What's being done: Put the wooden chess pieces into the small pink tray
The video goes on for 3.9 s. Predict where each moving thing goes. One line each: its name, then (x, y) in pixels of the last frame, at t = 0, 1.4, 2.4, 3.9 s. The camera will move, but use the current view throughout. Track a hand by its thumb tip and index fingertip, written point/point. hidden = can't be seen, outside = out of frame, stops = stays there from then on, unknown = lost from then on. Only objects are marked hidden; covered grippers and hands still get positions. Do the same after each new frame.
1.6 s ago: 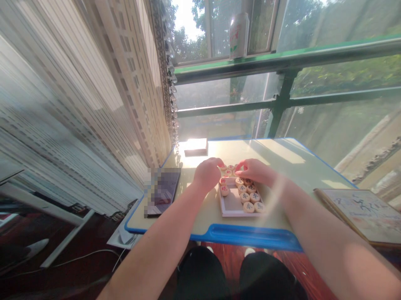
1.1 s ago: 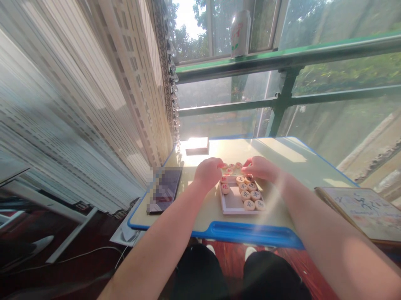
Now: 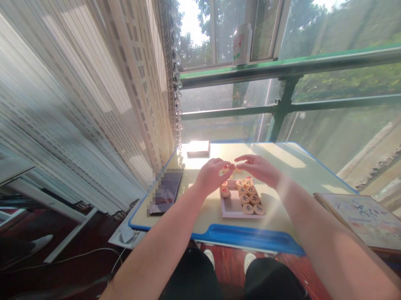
round wooden chess piece with red character: (231, 167) (230, 175) (226, 201) (227, 201)
left hand: (232, 170)/(231, 166) (224, 171)/(221, 165) (217, 189)/(221, 187) (216, 190)/(220, 189)
right hand: (236, 166)/(234, 163) (235, 179)/(232, 176) (231, 207)/(231, 205) (232, 183)/(235, 188)

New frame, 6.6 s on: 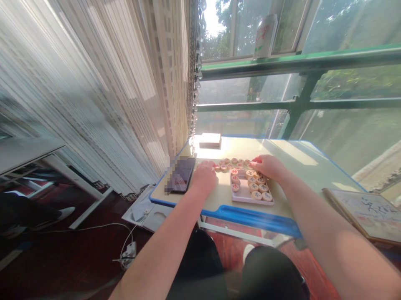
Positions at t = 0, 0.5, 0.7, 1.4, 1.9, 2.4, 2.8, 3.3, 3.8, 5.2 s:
round wooden chess piece with red character: (217, 168) hidden hidden hidden (221, 167) (229, 168) (232, 168) (234, 169) (234, 169) (236, 174)
left hand: (213, 171)/(216, 167) (219, 173)/(227, 169) (218, 174)/(225, 168) (217, 174)/(225, 164) (216, 173)/(225, 163) (229, 170)/(228, 164) (234, 173)/(231, 169) (232, 175)/(232, 171) (233, 174)/(234, 170) (233, 178)/(237, 173)
right hand: (252, 164)/(252, 165) (245, 165)/(243, 168) (244, 165)/(244, 168) (250, 166)/(245, 167) (247, 167)/(244, 165) (241, 164)/(241, 164) (235, 170)/(235, 171) (235, 172)/(233, 171) (234, 170)/(235, 173) (237, 178)/(237, 176)

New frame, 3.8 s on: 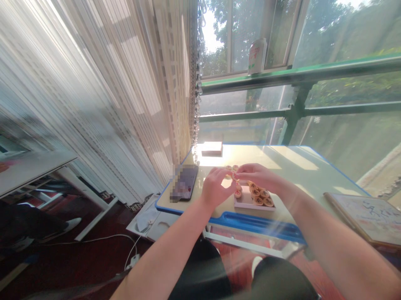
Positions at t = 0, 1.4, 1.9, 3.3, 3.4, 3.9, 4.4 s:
round wooden chess piece with red character: (234, 175) (237, 180) (237, 189) (241, 194) stops
left hand: (234, 181)/(235, 177) (235, 184)/(239, 179) (230, 186)/(235, 189) (223, 182)/(230, 175) (224, 181)/(232, 176) (227, 183)/(236, 178) (216, 181)/(220, 173)
right hand: (235, 176)/(236, 179) (239, 184)/(239, 182) (238, 195)/(239, 195) (250, 174)/(251, 179) (250, 174)/(251, 179) (250, 176)/(249, 181) (259, 170)/(256, 169)

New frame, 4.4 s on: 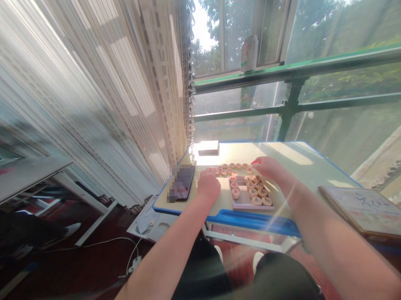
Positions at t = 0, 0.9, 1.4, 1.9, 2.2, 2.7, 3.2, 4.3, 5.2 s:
round wooden chess piece with red character: (217, 172) hidden hidden (224, 172) (228, 170) (230, 172) (230, 171) (232, 172) (234, 180)
left hand: (213, 180)/(217, 172) (223, 178)/(229, 175) (224, 180)/(228, 178) (222, 177)/(225, 170) (227, 175)/(228, 166) (229, 176)/(231, 168) (232, 177)/(232, 168) (231, 177)/(233, 172) (227, 182)/(232, 180)
right hand: (255, 167)/(252, 167) (253, 168)/(250, 166) (253, 168)/(251, 167) (253, 168)/(251, 167) (239, 166)/(236, 167) (233, 172)/(234, 176) (233, 172)/(235, 178) (236, 176)/(233, 173) (239, 187)/(239, 184)

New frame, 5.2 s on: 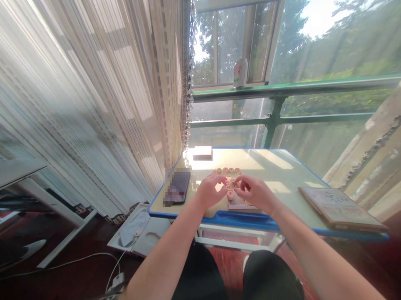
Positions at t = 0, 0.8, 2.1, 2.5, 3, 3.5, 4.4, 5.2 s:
round wooden chess piece with red character: (229, 183) (231, 202) (234, 203) hidden hidden hidden hidden (230, 202)
left hand: (223, 185)/(228, 183) (223, 207)/(230, 198) (226, 212)/(235, 202) (233, 216)/(238, 202) (234, 216)/(239, 205) (235, 217)/(236, 206) (234, 216)/(235, 207) (235, 214)/(230, 195)
right hand: (235, 189)/(234, 187) (237, 206)/(236, 203) (240, 203)/(242, 207) (240, 203)/(243, 209) (241, 202)/(242, 207) (243, 202)/(241, 206) (241, 203)/(239, 207) (243, 200)/(241, 203)

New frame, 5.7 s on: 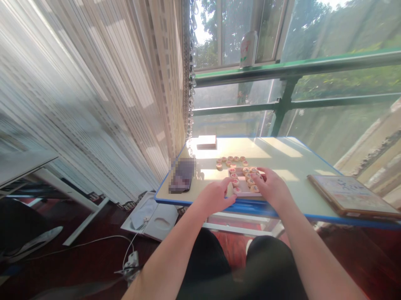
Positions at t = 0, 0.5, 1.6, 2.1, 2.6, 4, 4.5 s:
round wooden chess piece with red character: (219, 167) (219, 167) (219, 167) hidden hidden (228, 163) (238, 156)
left hand: (234, 196)/(234, 182) (232, 197)/(235, 180) (223, 156)/(224, 157) (222, 159)/(224, 158) unknown
right hand: (253, 174)/(256, 169) (255, 173)/(255, 172) (244, 158)/(239, 158) (237, 163)/(234, 168) (237, 161)/(234, 168) (243, 155)/(241, 161) (244, 156)/(240, 154)

